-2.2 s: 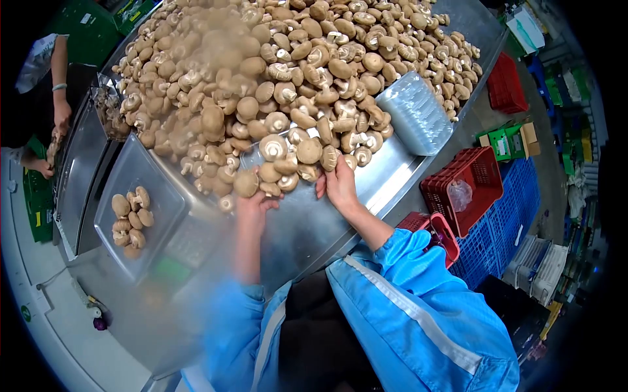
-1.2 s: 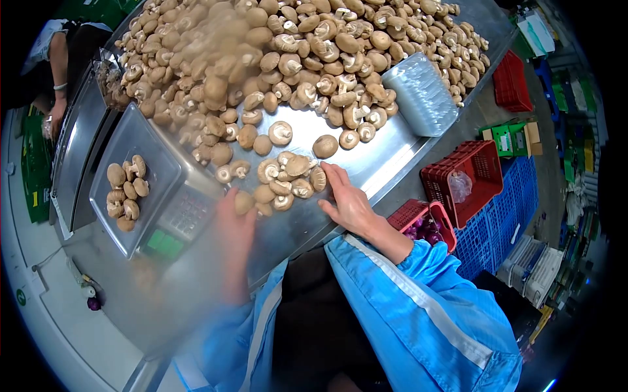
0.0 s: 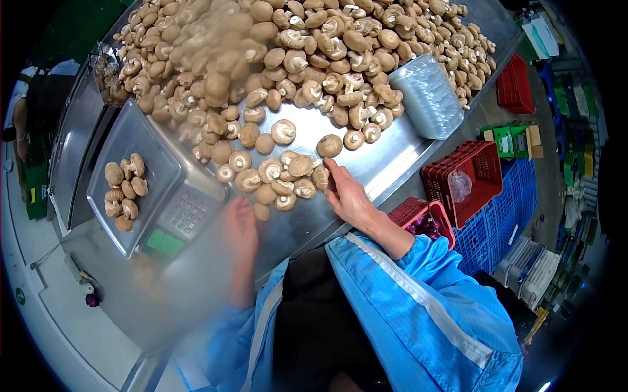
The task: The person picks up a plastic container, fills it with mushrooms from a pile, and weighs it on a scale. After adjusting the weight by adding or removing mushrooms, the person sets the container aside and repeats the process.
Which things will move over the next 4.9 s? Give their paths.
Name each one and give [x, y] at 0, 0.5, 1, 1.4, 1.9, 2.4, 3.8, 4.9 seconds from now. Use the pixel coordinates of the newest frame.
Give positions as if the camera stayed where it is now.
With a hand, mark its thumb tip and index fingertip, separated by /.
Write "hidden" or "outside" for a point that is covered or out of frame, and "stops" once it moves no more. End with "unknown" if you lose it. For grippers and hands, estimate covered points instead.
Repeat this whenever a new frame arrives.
clear plastic tray of mushrooms: [284, 180] [282, 180] [289, 192] [286, 195] [285, 196] [285, 197] [140, 200] [124, 187]
brown shiitake mushroom: [248, 180] [248, 181] [253, 190] [253, 193] [252, 195] [251, 198] [118, 210] [105, 201]
left hand: [249, 211]/[240, 198] [252, 207]/[245, 196] [259, 214]/[250, 205] [260, 220]/[240, 199] [258, 217]/[245, 202] [254, 212]/[246, 204] [129, 222]/[126, 216] [116, 238]/[113, 234]
right hand: [330, 192]/[327, 161] [330, 186]/[325, 163] [336, 191]/[333, 178] [336, 195]/[333, 182] [331, 193]/[330, 180] [338, 194]/[334, 180] [167, 182]/[167, 175] [272, 205]/[275, 204]

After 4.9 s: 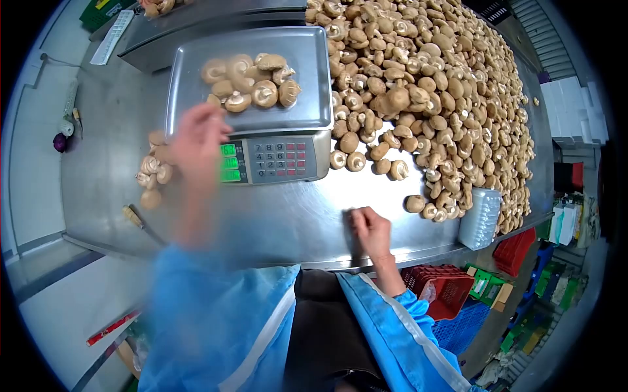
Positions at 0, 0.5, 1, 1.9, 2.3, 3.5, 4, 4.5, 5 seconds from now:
clear plastic tray: hidden hidden hidden [488, 211] [496, 224] [412, 234] [409, 240] [437, 198] [446, 187]
left hand: [216, 114]/[215, 106] [368, 239]/[372, 236] [367, 228]/[370, 228] [391, 242]/[395, 240] [385, 236]/[387, 227] [400, 225]/[390, 217] [388, 237]/[384, 229] [419, 193]/[418, 187] [420, 186]/[421, 180]
right hand: [356, 214]/[355, 215] [472, 227]/[491, 218] [476, 224]/[500, 211] [474, 226]/[498, 219] [499, 240]/[508, 234] [429, 252]/[427, 241] [423, 264]/[420, 254] [453, 222]/[449, 216] [456, 215]/[453, 210]

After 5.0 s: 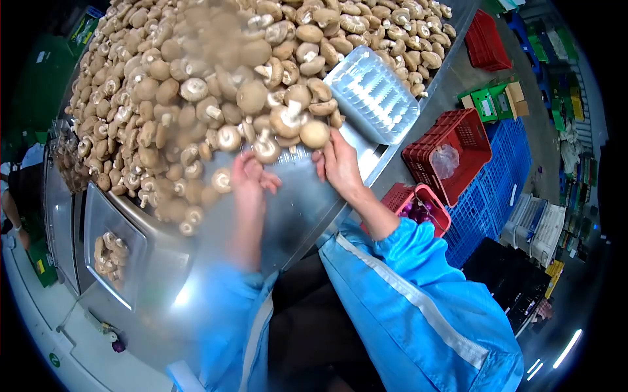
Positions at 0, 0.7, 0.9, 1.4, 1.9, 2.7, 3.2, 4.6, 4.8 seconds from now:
clear plastic tray: [283, 129] [261, 112] [267, 132] [263, 171] [206, 226] [130, 233] [124, 246] stops
round brown shiitake mushroom: hidden hidden hidden hidden hidden hidden [155, 156] [112, 253] [112, 253]
left hand: [257, 162]/[256, 153] [238, 149]/[237, 136] [246, 163]/[242, 153] [245, 212]/[227, 195] [196, 281]/[183, 263] [123, 275]/[117, 266] [119, 268]/[101, 257] [120, 307]/[114, 305] [125, 307]/[119, 304]
right hand: [324, 142]/[317, 139] [300, 115]/[293, 112] [309, 132]/[303, 123] [304, 174]/[298, 153] [228, 238]/[217, 216] [134, 245]/[125, 228] [161, 166]/[134, 150] [185, 225]/[168, 210] [200, 233]/[180, 223]

